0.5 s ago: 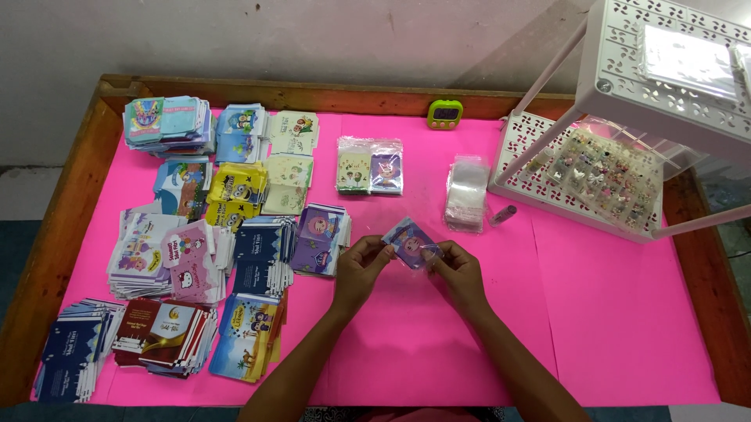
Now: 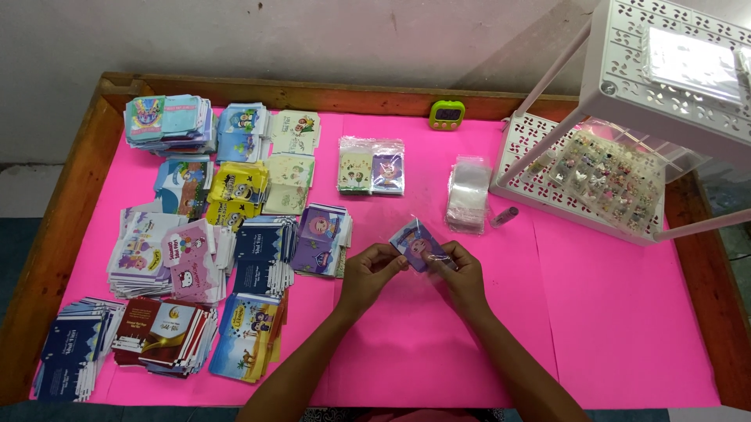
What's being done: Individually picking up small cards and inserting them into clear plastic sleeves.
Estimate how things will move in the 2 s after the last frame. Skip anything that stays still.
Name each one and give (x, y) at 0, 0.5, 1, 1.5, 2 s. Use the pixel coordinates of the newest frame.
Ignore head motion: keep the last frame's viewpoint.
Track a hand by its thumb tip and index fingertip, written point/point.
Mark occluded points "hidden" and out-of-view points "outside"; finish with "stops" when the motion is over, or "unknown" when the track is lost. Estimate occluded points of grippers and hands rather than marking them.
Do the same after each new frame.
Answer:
purple cartoon card: (417, 246) (414, 248) (415, 247) (414, 248) (392, 241)
clear plastic sleeve: (427, 256) (431, 260) (430, 261) (430, 260) (418, 268)
left hand: (407, 258)/(403, 254) (411, 265)/(408, 264) (410, 262)/(408, 263) (410, 260)/(409, 255) (387, 249)/(386, 251)
right hand: (427, 258)/(432, 256) (422, 259)/(432, 260) (423, 257)/(431, 258) (420, 259)/(432, 259) (445, 256)/(430, 239)

